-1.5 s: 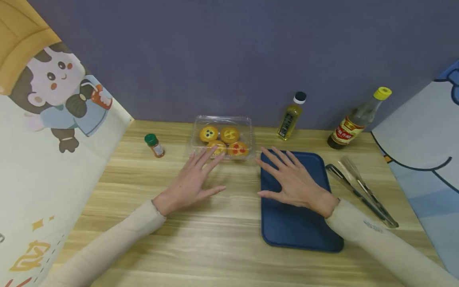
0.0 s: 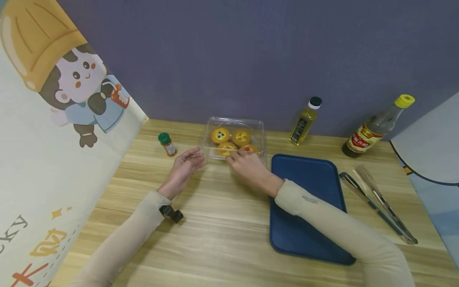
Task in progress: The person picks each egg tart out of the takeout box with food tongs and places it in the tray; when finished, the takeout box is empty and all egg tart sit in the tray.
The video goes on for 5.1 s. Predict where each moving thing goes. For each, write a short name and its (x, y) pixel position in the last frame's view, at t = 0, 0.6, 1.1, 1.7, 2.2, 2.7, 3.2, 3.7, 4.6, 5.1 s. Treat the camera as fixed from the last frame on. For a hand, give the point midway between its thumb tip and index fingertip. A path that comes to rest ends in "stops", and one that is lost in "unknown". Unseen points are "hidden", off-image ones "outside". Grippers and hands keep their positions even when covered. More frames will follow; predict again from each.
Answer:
clear plastic takeout box: (234, 140) (233, 141) (233, 141) (233, 141) (232, 141) (233, 140) (233, 144) (232, 154) (232, 165) (231, 166)
egg tart with yellow fruit topping: (226, 148) (226, 148) (226, 148) (226, 148) (226, 148) (226, 148) (227, 158) (225, 177) (220, 195) (220, 195)
egg tart with blueberries: (221, 136) (221, 136) (221, 136) (221, 136) (221, 136) (221, 136) (220, 142) (218, 158) (213, 174) (213, 174)
egg tart with yellow fruit topping: (242, 137) (242, 137) (242, 137) (242, 137) (242, 137) (242, 137) (241, 144) (240, 160) (237, 178) (237, 178)
egg tart with red fruit topping: (249, 150) (249, 150) (249, 150) (249, 150) (249, 150) (249, 150) (250, 160) (249, 180) (246, 200) (246, 200)
left hand: (201, 154) (201, 154) (203, 156) (202, 156) (198, 146) (201, 136) (203, 141) (199, 159) (196, 173) (195, 170)
right hand: (234, 159) (235, 159) (235, 159) (235, 157) (239, 149) (257, 142) (265, 137) (274, 126) (268, 154) (267, 154)

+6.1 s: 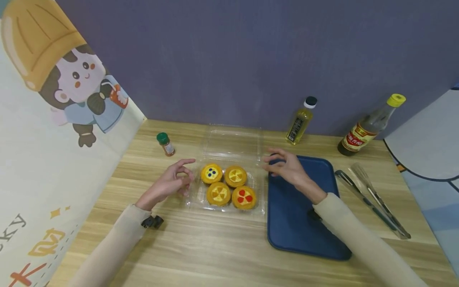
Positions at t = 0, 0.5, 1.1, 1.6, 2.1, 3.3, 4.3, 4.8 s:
metal food tongs: (374, 202) (374, 202) (374, 202) (374, 202) (370, 198) (358, 183) (295, 172) (269, 172)
right hand: (268, 158) (292, 163) (339, 172) (374, 180) (374, 192) (357, 179) (290, 174) (262, 174)

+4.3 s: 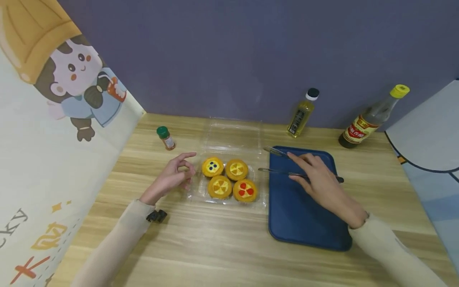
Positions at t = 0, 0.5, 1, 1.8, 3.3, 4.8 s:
metal food tongs: (297, 166) (271, 167) (251, 166) (238, 158) (236, 159) (298, 153)
egg tart with yellow fruit topping: (220, 187) (220, 187) (220, 187) (220, 187) (218, 187) (261, 157)
right hand: (292, 167) (263, 168) (245, 169) (232, 165) (231, 166) (288, 150)

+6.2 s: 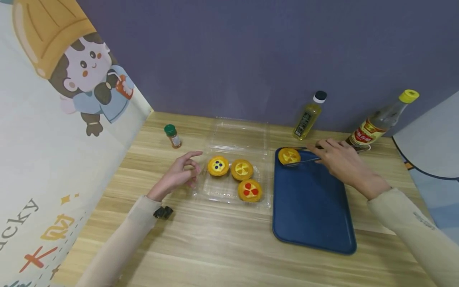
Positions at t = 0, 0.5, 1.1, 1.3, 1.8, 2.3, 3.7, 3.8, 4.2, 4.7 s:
metal food tongs: (321, 154) (322, 154) (322, 154) (322, 155) (315, 150) (280, 151) (249, 148) (249, 149) (249, 151) (247, 153)
right hand: (319, 154) (319, 155) (315, 154) (315, 154) (306, 152) (276, 153) (244, 152) (243, 154) (244, 157) (241, 158)

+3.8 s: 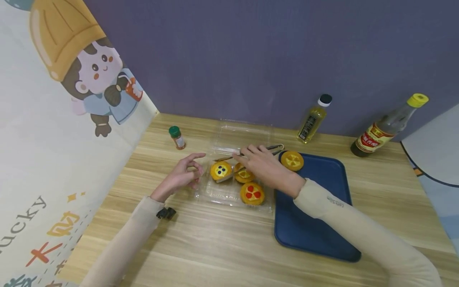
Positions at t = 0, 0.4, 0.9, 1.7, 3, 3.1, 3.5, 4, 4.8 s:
metal food tongs: (247, 159) (247, 160) (245, 162) (244, 165) (274, 163) (282, 162) (317, 162) (356, 168) (369, 177)
egg tart with blueberries: (222, 171) (221, 174) (221, 175) (220, 177) (243, 166) (249, 164) (279, 158) (316, 160) (331, 167)
right hand: (241, 163) (242, 166) (239, 167) (239, 170) (269, 165) (276, 164) (309, 162) (348, 166) (362, 176)

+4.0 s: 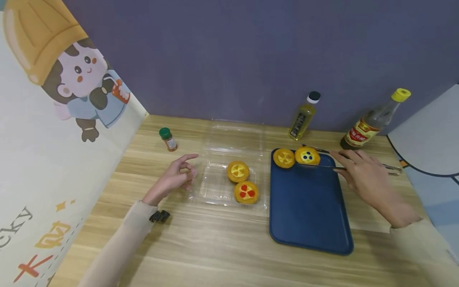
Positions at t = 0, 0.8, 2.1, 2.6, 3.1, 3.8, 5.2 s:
metal food tongs: (346, 163) (358, 171) (362, 171) (341, 166) (306, 158) (274, 154) (257, 150)
egg tart with blueberries: (308, 157) (322, 163) stops
right hand: (338, 162) (351, 170) (352, 169) (333, 166) (298, 158) (271, 157) (254, 155)

